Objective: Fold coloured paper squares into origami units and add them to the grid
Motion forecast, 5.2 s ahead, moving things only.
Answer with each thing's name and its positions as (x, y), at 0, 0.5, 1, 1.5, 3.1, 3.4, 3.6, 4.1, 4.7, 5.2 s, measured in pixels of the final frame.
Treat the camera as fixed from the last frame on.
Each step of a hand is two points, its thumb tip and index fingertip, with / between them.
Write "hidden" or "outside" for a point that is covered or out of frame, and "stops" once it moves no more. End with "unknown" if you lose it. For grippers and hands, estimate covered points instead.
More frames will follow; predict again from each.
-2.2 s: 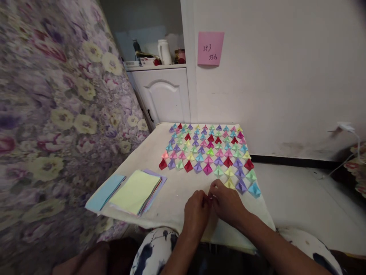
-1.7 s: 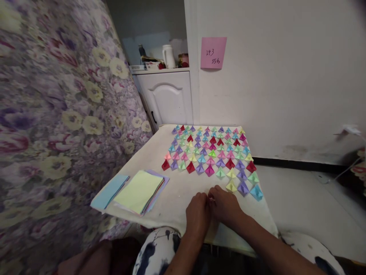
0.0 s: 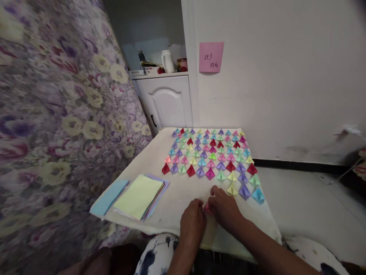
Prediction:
pink origami unit: (207, 208) (207, 208) (205, 208) (206, 210) (208, 203) (204, 202) (204, 208) (206, 219) (206, 210) (207, 208)
left hand: (199, 208)/(204, 206) (200, 211)/(203, 211) (199, 210)/(204, 209) (199, 210)/(205, 209) (200, 201)/(203, 197) (200, 196)/(205, 192) (198, 195)/(206, 194) (202, 196)/(212, 214) (196, 199)/(200, 198) (203, 208)/(206, 208)
right hand: (211, 205)/(212, 209) (208, 206)/(209, 208) (208, 206)/(209, 209) (209, 205)/(210, 209) (212, 199)/(213, 203) (210, 200)/(211, 205) (212, 197)/(212, 202) (213, 212)/(206, 218) (210, 208)/(209, 211) (211, 207)/(208, 210)

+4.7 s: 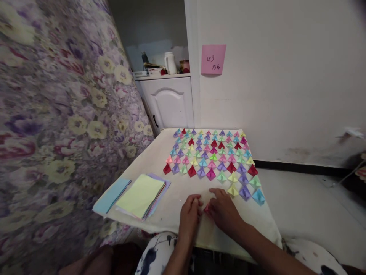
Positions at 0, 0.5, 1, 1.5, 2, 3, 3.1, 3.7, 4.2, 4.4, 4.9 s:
pink origami unit: (208, 209) (208, 207) (210, 206) (213, 206) (218, 189) (222, 184) (222, 184) (221, 185) (222, 186) (222, 190) (222, 190)
left hand: (198, 198)/(201, 197) (204, 207)/(206, 208) (204, 206)/(206, 209) (211, 207)/(212, 208) (217, 188)/(217, 193) (224, 183)/(223, 187) (224, 183)/(223, 188) (223, 182)/(222, 186) (222, 179)/(220, 186) (207, 176)/(206, 183) (162, 187)/(164, 190)
right hand: (211, 208)/(210, 211) (211, 207)/(209, 209) (214, 206)/(211, 205) (235, 180)/(230, 178) (246, 172)/(241, 171) (248, 171)/(242, 170) (248, 170)/(242, 169) (248, 171)/(242, 170) (247, 171)/(241, 170) (247, 171)/(241, 170) (215, 217)/(211, 221)

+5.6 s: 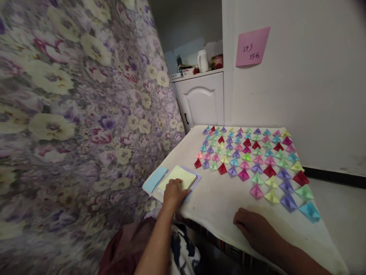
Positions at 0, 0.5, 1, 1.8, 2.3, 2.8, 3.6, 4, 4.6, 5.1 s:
pale yellow paper square: (178, 179) (179, 179) (177, 172) (243, 189) (240, 193) (238, 189) (236, 181) (237, 189) (237, 204) (240, 207)
left hand: (188, 191)/(183, 183) (187, 188)/(183, 184) (179, 178)/(181, 178) (217, 202)/(223, 190) (231, 190)/(226, 181) (234, 194)/(228, 183) (229, 193)/(228, 186) (227, 191)/(228, 191) (224, 188)/(222, 196) (223, 185)/(232, 188)
right hand: (241, 224)/(238, 229) (240, 224)/(238, 229) (238, 224)/(235, 228) (261, 191)/(249, 181) (261, 190)/(249, 181) (262, 184)/(261, 165) (257, 192)/(250, 185) (257, 189)/(254, 191) (253, 195)/(257, 203) (248, 199)/(251, 206)

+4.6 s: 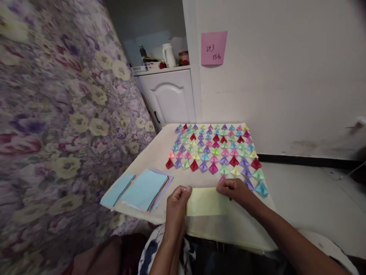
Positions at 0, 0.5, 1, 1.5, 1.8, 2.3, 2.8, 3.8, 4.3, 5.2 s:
pale yellow paper square: (206, 202) (208, 204) (206, 203) (207, 207) (215, 207) (209, 191) (206, 216) (207, 217) (208, 217) (207, 214)
left hand: (191, 188)/(190, 198) (190, 186)/(199, 188) (195, 190)/(197, 190) (208, 199)/(210, 197) (213, 207)/(214, 210) (198, 193)/(202, 190) (200, 215)/(201, 217) (206, 235)/(198, 213) (209, 234)/(203, 213) (194, 211)/(185, 218)
right hand: (218, 190)/(221, 197) (214, 195)/(216, 201) (212, 194)/(217, 201) (211, 198)/(213, 196) (217, 191)/(217, 191) (219, 181)/(216, 181) (212, 237)/(214, 210) (217, 242)/(216, 213) (218, 242)/(216, 213) (222, 224)/(225, 201)

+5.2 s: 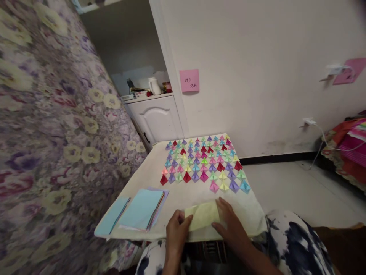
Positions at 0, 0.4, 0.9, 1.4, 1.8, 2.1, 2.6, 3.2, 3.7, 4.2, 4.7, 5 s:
pale yellow paper square: (203, 215) (199, 193) (201, 173) (197, 179) (192, 180) (193, 181) (194, 182) (195, 181) (193, 179) (193, 177) (196, 177) (196, 176)
left hand: (191, 214)/(185, 223) (189, 189)/(183, 195) (194, 175)/(199, 172) (202, 177)/(199, 173) (197, 178)/(194, 175) (199, 179)/(198, 178) (199, 180)/(198, 180) (201, 180)/(202, 181) (199, 180)/(201, 184) (199, 178)/(202, 185) (202, 179)/(205, 186) (202, 178)/(207, 187)
right hand: (216, 222)/(217, 202) (211, 195)/(207, 187) (207, 174)/(203, 173) (210, 174)/(213, 179) (210, 179)/(205, 176) (211, 184)/(205, 184) (210, 185)/(204, 185) (208, 186)/(203, 185) (207, 187)/(203, 185) (208, 180)/(209, 184) (209, 177)/(214, 182) (209, 176)/(215, 182)

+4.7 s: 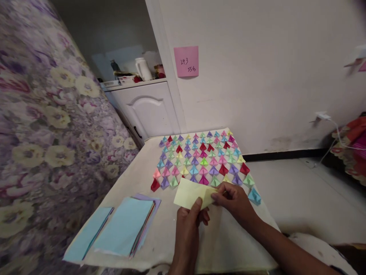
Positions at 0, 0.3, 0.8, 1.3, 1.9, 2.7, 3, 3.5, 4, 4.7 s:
left hand: (203, 198)/(208, 209) (204, 198)/(211, 210) (203, 199)/(211, 212) (203, 199)/(210, 212) (207, 200)/(208, 206) (203, 198)/(203, 206) (203, 198)/(203, 204) (208, 202)/(209, 210) (209, 202)/(211, 215) (203, 201)/(206, 217)
right hand: (213, 195)/(220, 201) (214, 194)/(221, 201) (215, 194)/(223, 200) (215, 193)/(223, 200) (214, 196)/(222, 201) (217, 196)/(220, 187) (216, 196)/(219, 189) (215, 204)/(215, 200) (213, 203)/(212, 199) (214, 203)/(215, 197)

